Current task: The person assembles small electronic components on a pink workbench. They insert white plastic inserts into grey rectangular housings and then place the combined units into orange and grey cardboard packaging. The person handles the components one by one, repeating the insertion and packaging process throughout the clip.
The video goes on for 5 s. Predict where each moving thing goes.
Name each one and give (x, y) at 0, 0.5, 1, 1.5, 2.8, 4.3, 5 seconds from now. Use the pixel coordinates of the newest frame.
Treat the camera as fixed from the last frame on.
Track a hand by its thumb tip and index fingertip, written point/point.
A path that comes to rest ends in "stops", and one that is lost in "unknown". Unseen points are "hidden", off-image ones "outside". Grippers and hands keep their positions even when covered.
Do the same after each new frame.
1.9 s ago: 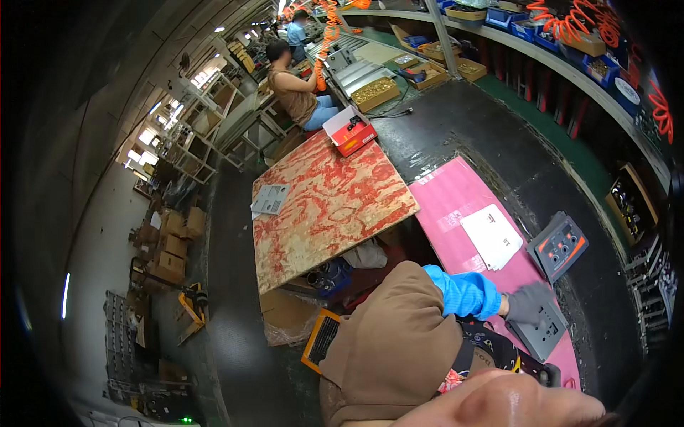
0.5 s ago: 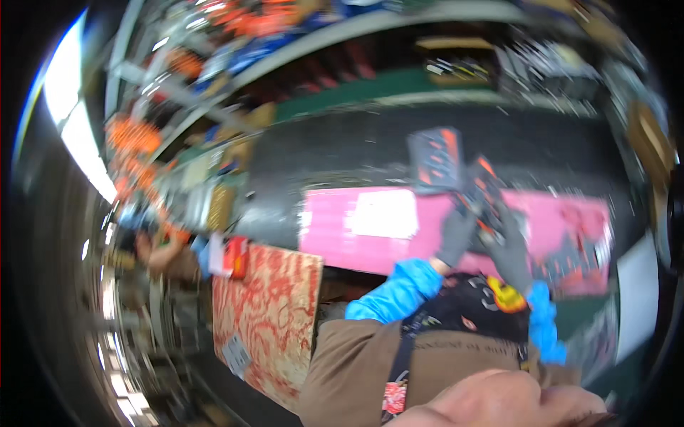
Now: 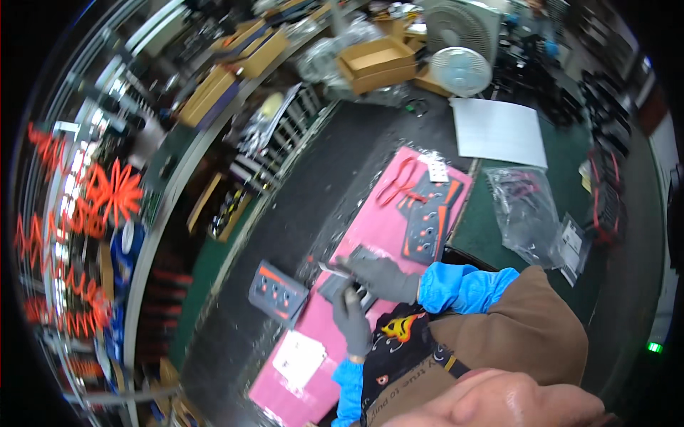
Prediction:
grey and orange overlay sticker: (333, 271) (318, 290) (324, 294) (322, 294) (327, 282) stops
left hand: (355, 290)/(349, 281) (344, 296)/(348, 298) (337, 301)/(342, 295) (337, 300)/(344, 298) (358, 276)/(354, 276) (349, 281)/(352, 288) (351, 284)/(353, 287)
right hand: (351, 278)/(333, 261) (356, 302)/(339, 283) (351, 305)/(333, 287) (349, 306)/(334, 286) (363, 287)/(351, 276) (356, 289)/(345, 271) (357, 288)/(345, 271)

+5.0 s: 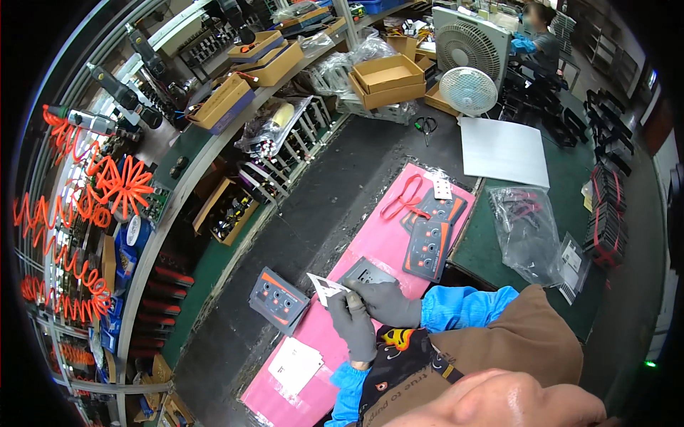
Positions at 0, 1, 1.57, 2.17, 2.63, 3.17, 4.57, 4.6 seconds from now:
grey and orange overlay sticker: (328, 288) (329, 303) (354, 277) (384, 252) (355, 282) (356, 267) (364, 293) (364, 293)
white backing sheet: hidden hidden (319, 300) (301, 360) (292, 364) stops
left hand: (352, 294)/(353, 298) (348, 298)/(347, 304) (288, 326)/(301, 323) (293, 381)/(296, 387) (282, 330)/(283, 335) (344, 291)/(339, 299) (349, 318)/(351, 323) (349, 318)/(351, 323)
right hand: (357, 299)/(346, 282) (359, 304)/(345, 291) (382, 245)/(374, 253) (412, 224)/(408, 222) (363, 279)/(364, 277) (358, 326)/(358, 317) (393, 275)/(399, 272) (392, 275)/(399, 273)

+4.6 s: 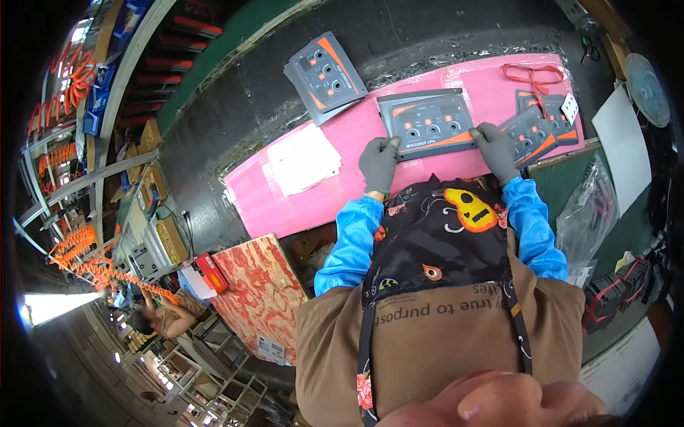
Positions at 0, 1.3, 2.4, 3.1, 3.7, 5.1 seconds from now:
grey and orange overlay sticker: (432, 125) (431, 127) (431, 126) (429, 123) (424, 128) (327, 74)
grey metal panel: (425, 118) (425, 118) (425, 118) (425, 119) (421, 125) (325, 76)
left hand: (398, 140)/(395, 146) (396, 141)/(393, 147) (397, 139)/(393, 147) (399, 134)/(380, 131) (400, 144)/(396, 130) (393, 137)/(399, 130)
right hand: (474, 131)/(479, 134) (474, 130)/(480, 136) (474, 132)/(479, 135) (474, 131)/(482, 124) (458, 131)/(456, 112) (485, 138)/(486, 115)

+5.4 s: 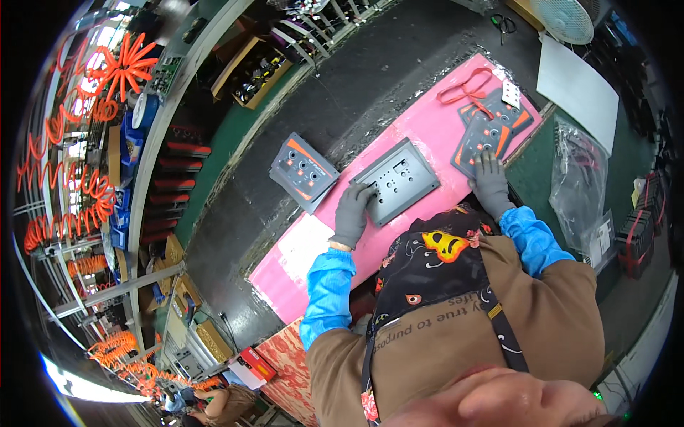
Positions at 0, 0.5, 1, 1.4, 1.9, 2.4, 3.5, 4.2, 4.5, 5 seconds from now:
grey and orange overlay sticker: (481, 146) (467, 146) (393, 140) (374, 171) (351, 179) (353, 173) (390, 161) (402, 150) (364, 166) (377, 162)
grey metal panel: (397, 181) (384, 189) stops
white backing sheet: hidden hidden hidden hidden hidden hidden (345, 191) (307, 245) stops
left hand: (368, 203)/(373, 191) (427, 190)/(432, 178) (401, 167)/(413, 167) (397, 174)/(401, 173) (385, 181)/(390, 181) (386, 179)/(395, 176) (318, 223)/(329, 219) (287, 266)/(279, 277) (338, 184)/(335, 192) (365, 191)/(365, 195)
right hand: (473, 181)/(479, 155) (466, 180)/(460, 167) (436, 172)/(421, 158) (417, 180)/(397, 160) (403, 188)/(386, 166) (406, 187)/(387, 164) (430, 131)/(420, 136) (451, 123)/(443, 120) (410, 160)/(407, 151) (417, 147)/(423, 125)

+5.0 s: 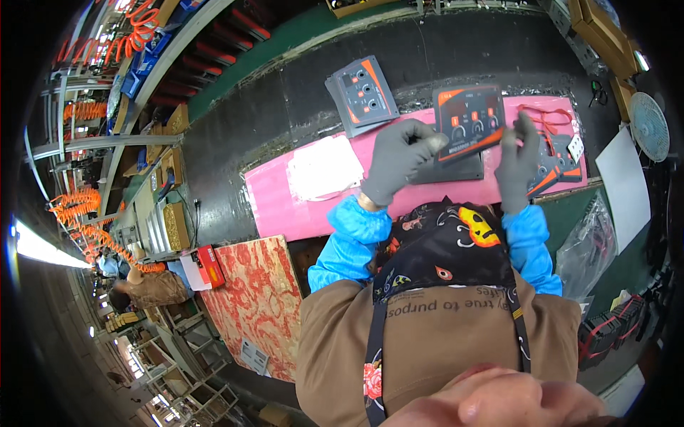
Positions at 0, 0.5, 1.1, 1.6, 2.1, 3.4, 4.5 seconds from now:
grey and orange overlay sticker: (469, 123) (445, 153) stops
left hand: (442, 142)/(436, 145) (410, 159)/(405, 164) (409, 161)/(407, 167) (410, 162)/(407, 167) (410, 162)/(407, 166) (409, 160)/(404, 168) (424, 148)/(407, 136)
right hand: (499, 135)/(510, 120) (484, 162)/(485, 165) (479, 162)/(481, 164) (479, 163)/(482, 165) (478, 163)/(483, 166) (478, 163)/(482, 166) (474, 155)/(483, 142)

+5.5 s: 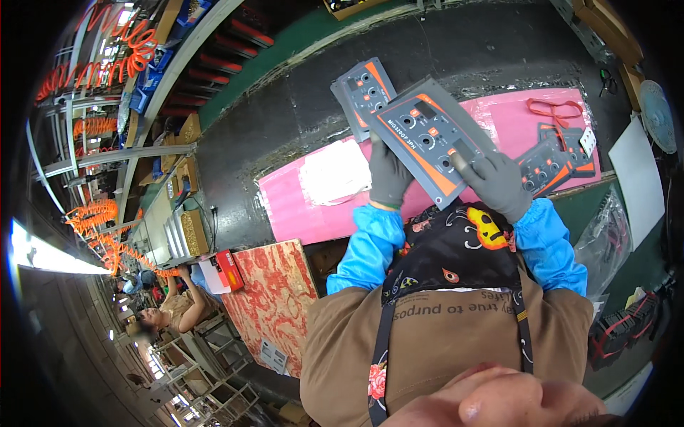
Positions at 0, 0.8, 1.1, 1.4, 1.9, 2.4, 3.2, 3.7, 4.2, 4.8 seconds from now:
grey and orange overlay sticker: (426, 144) (357, 102) (360, 102) (371, 101) stops
grey metal panel: (432, 140) (363, 100) (365, 101) (374, 100) stops
grey and orange overlay sticker: (543, 169) (539, 173) (538, 167) (539, 167) (539, 167) (509, 173) (456, 126) (455, 129) (463, 138) (454, 131)
left hand: (382, 133)/(399, 119) (353, 117)/(346, 112) (352, 114)/(332, 107) (383, 110)/(355, 96) (448, 144)/(438, 122) (498, 162)/(495, 138) (475, 151)/(475, 154) (477, 152)/(479, 156) (467, 153)/(472, 153) (466, 150)/(459, 156)
right hand: (473, 175)/(456, 156) (517, 211)/(530, 177) (523, 202)/(526, 184) (523, 200)/(524, 185) (525, 199)/(526, 187) (531, 180)/(537, 165) (483, 171)/(482, 134) (483, 170)/(482, 135) (472, 165)/(471, 138) (471, 171)/(465, 143)

